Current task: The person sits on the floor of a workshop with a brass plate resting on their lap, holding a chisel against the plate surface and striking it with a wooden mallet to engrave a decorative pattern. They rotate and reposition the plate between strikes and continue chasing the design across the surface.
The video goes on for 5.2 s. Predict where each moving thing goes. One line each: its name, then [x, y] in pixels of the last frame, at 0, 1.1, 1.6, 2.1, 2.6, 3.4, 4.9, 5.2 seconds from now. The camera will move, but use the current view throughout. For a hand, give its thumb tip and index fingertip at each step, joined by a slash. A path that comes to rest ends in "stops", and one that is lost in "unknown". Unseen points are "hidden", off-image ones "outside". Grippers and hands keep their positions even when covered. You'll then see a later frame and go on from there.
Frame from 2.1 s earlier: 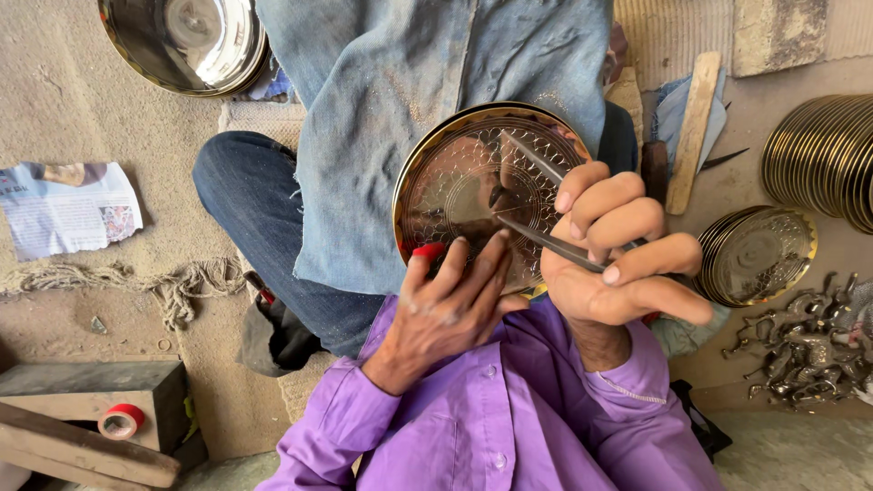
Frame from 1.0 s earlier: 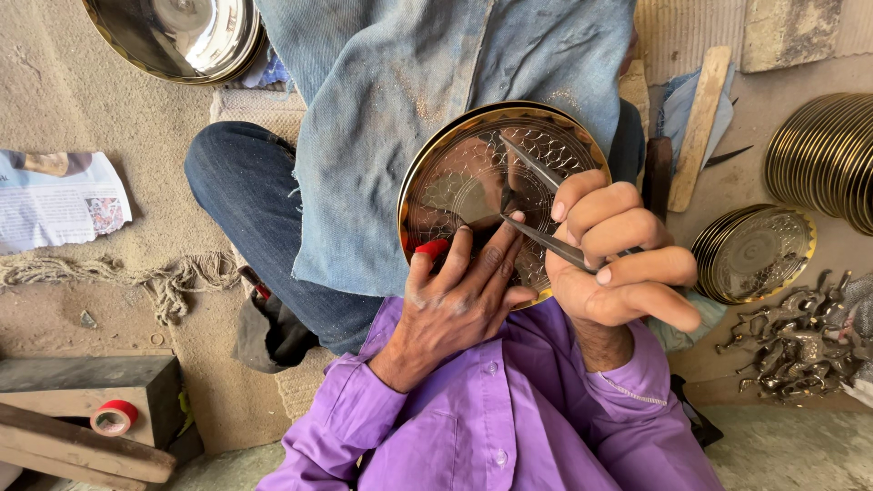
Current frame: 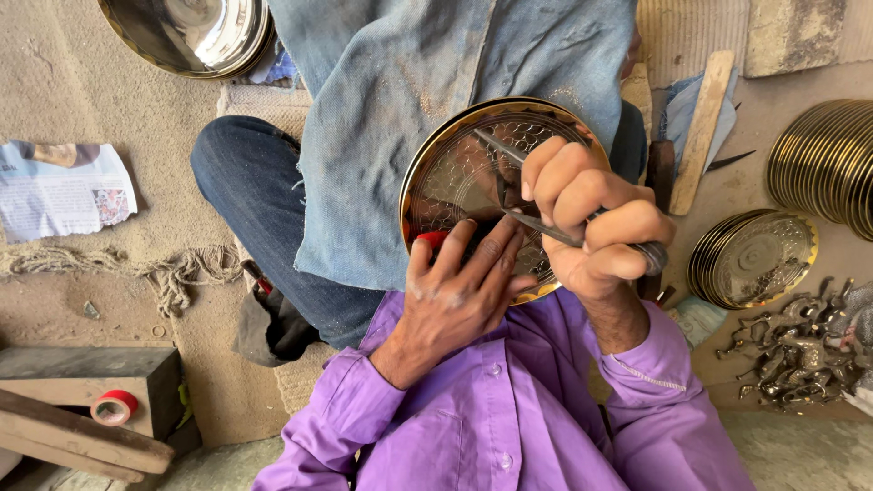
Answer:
metal divider compass: [573, 215] [558, 190] [557, 192] [556, 192] [557, 192] [574, 204] [526, 220] [507, 191]
left hand: [533, 277]/[515, 228] [529, 218]/[537, 171] [524, 220]/[538, 170] [524, 219]/[537, 170] [522, 220]/[536, 173] [518, 237]/[521, 197] [409, 183]/[404, 170] [409, 184]/[403, 170]
right hand: [637, 284]/[592, 239] [586, 200]/[588, 197] [582, 197]/[587, 198] [579, 200]/[584, 201] [578, 195]/[584, 201] [599, 213]/[605, 210] [597, 258]/[536, 207] [588, 210]/[495, 168]

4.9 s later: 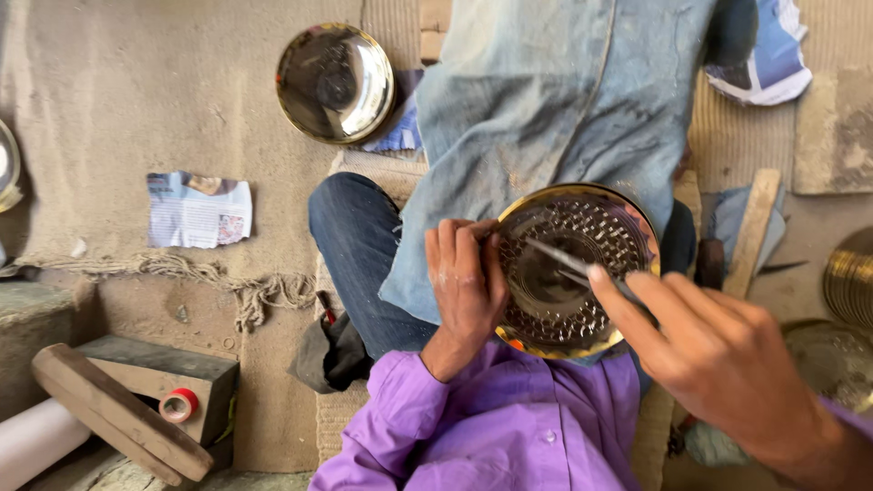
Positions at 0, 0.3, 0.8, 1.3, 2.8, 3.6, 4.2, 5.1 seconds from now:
metal divider compass: [589, 274] [574, 250] [548, 251] [583, 232] [794, 384] [798, 355] [801, 331] [629, 289]
engraved brass plate: [573, 271] [570, 270] [568, 269] [564, 270] [636, 313] [833, 364] stops
left hand: [491, 236]/[490, 224] [490, 236]/[489, 224] [488, 236]/[491, 222] [484, 238]/[487, 225] [595, 280]/[606, 249] [487, 251]/[482, 229] [528, 296]/[535, 283] [582, 332]/[578, 284]
right hand: [650, 314]/[600, 262] [643, 274]/[567, 230] [576, 258]/[526, 224] [633, 264]/[576, 205] [747, 384]/[775, 360] outside [787, 332]/[801, 302] [635, 328]/[648, 268]

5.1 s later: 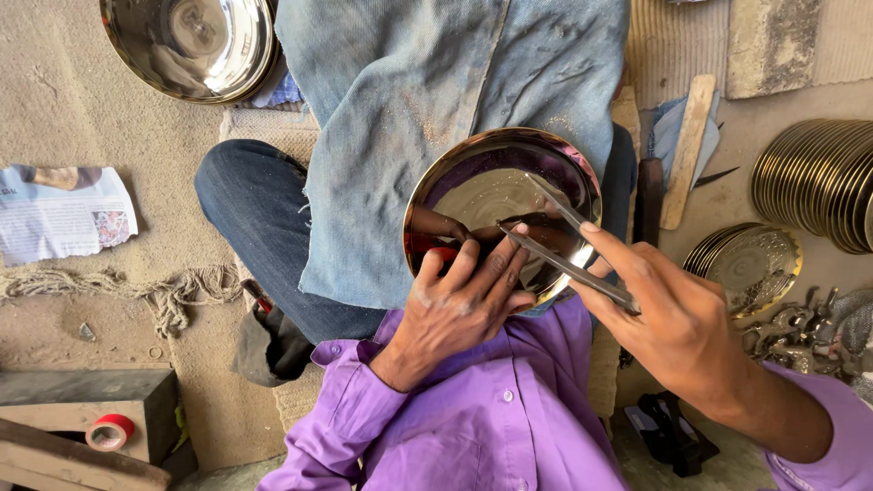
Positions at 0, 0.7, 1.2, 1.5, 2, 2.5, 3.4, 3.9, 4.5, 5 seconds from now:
metal divider compass: [573, 248] [556, 245] [516, 189] [509, 190] [554, 198] [554, 197] [553, 202] [558, 202] [561, 206] [567, 215]
left hand: [529, 292]/[520, 242] [530, 292]/[522, 241] [436, 236]/[436, 204] [428, 183]/[430, 166] [423, 263]/[410, 282] [420, 207]/[411, 218] [449, 166]/[429, 164] [419, 238]/[395, 252] [429, 239]/[395, 251] [427, 269]/[412, 290]
right hand: [582, 287]/[591, 225] [572, 291]/[563, 230] [580, 213]/[504, 169] [553, 208]/[492, 166] [556, 252]/[555, 157] [555, 255]/[556, 159] [559, 257]/[572, 159] [552, 257]/[579, 162] [551, 259]/[582, 163] [546, 259]/[591, 173]

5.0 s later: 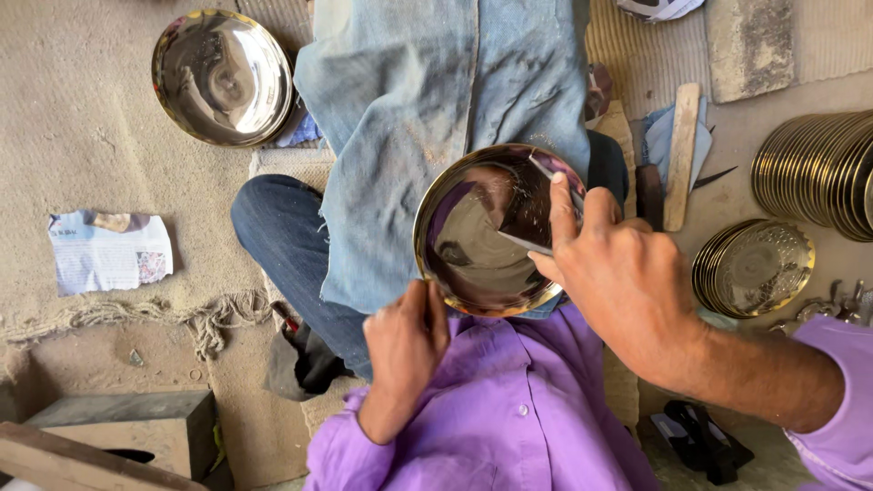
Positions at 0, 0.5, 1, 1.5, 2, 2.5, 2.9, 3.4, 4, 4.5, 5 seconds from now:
metal divider compass: [552, 215] [631, 250] [577, 230] [561, 243] [558, 244] [597, 237] [617, 248] [566, 213] [544, 201] stops
plain shiny brass plate: [501, 230] [494, 228] [160, 271] [159, 246] stops
plain shiny brass plate: [221, 78] [221, 78] [221, 78] [221, 78] [215, 78] [207, 160] [495, 205] [502, 193] stops
left hand: [435, 275]/[422, 295] [406, 225]/[402, 217] [182, 293]/[179, 291] [160, 145]/[197, 173] [188, 103]/[200, 116] [146, 243]/[145, 289] [415, 181]/[401, 196] [525, 270]/[509, 230] [527, 264]/[507, 215] stops
right hand: [538, 257]/[569, 177] [597, 265]/[661, 202] [542, 244]/[600, 186] [521, 261]/[588, 206] [521, 261]/[588, 207] [580, 267]/[611, 201] [588, 276]/[638, 200] [571, 243]/[572, 184] [560, 234]/[546, 182] [558, 237]/[545, 183] [554, 242]/[543, 187]

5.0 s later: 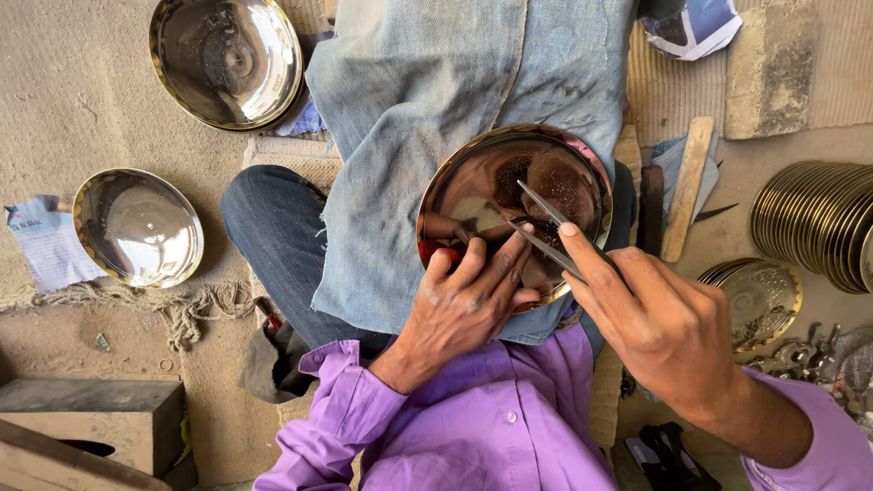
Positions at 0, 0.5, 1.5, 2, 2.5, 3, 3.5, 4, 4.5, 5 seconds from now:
metal divider compass: [562, 243] [561, 243] [562, 246] [541, 195] [526, 185] [544, 195] [549, 204] [551, 209] [553, 217] [555, 221]
plain shiny brass plate: [516, 218] [516, 218] [516, 220] [511, 222] [514, 223] [507, 228] [508, 239] [510, 239] [506, 245] [506, 248]
left hand: [531, 294]/[520, 242] [531, 292]/[519, 243] [530, 292]/[520, 244] [484, 266]/[497, 232] [437, 183]/[431, 181] [429, 233]/[407, 243] [429, 257]/[417, 275] [436, 218]/[426, 220] [464, 185]/[463, 163] [479, 181]/[451, 171]
right hand: [569, 280]/[566, 224] [571, 281]/[563, 229] [571, 282]/[565, 231] [571, 239]/[524, 167] [573, 191]/[499, 152] [558, 248]/[540, 155] [559, 259]/[545, 163] [560, 266]/[554, 170] [551, 263]/[558, 173] [546, 267]/[565, 174]

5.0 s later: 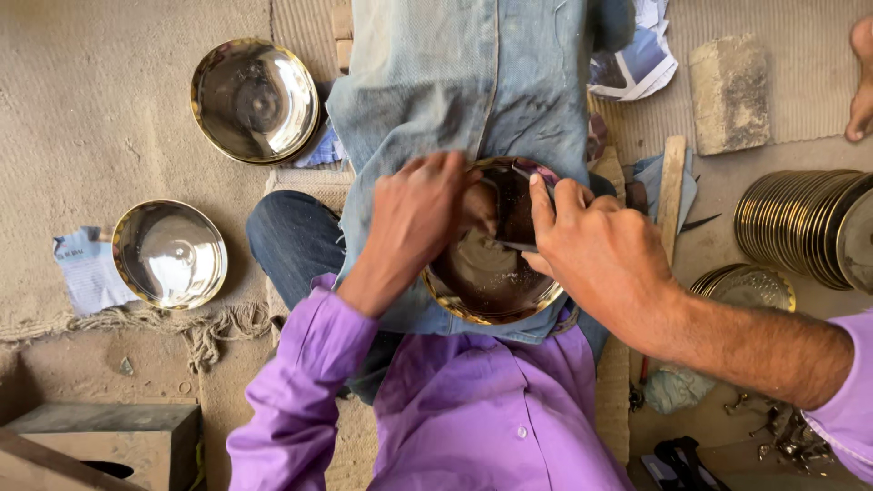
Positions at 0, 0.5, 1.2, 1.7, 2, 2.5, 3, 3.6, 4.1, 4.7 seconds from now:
metal divider compass: [540, 215] [544, 219] [546, 220] [549, 225] [562, 245] [552, 266] [547, 273] [538, 277] [572, 263] [644, 287]
plain shiny brass plate: [499, 241] [498, 242] [499, 247] [501, 250] [495, 252] [150, 275] [159, 260] stops
plain shiny brass plate: [255, 101] [255, 101] [255, 101] [255, 101] [255, 101] [255, 101] [255, 101] [253, 101] [176, 128] [505, 234]
left hand: [473, 186]/[448, 179] [433, 231]/[409, 243] [438, 220]/[415, 217] [432, 277]/[419, 295] [418, 282]/[417, 286] [172, 310]/[178, 305] [194, 274]/[212, 277] [241, 119]/[244, 150] [148, 162]/[167, 163] [435, 214]/[416, 232]
right hand: [536, 259]/[544, 174] [534, 265]/[552, 186] [532, 268]/[553, 188] [532, 271]/[559, 191] [548, 279]/[579, 198] [516, 284]/[568, 223] [510, 291]/[567, 231] [502, 292]/[562, 234] [539, 282]/[587, 225] [613, 319]/[662, 237]

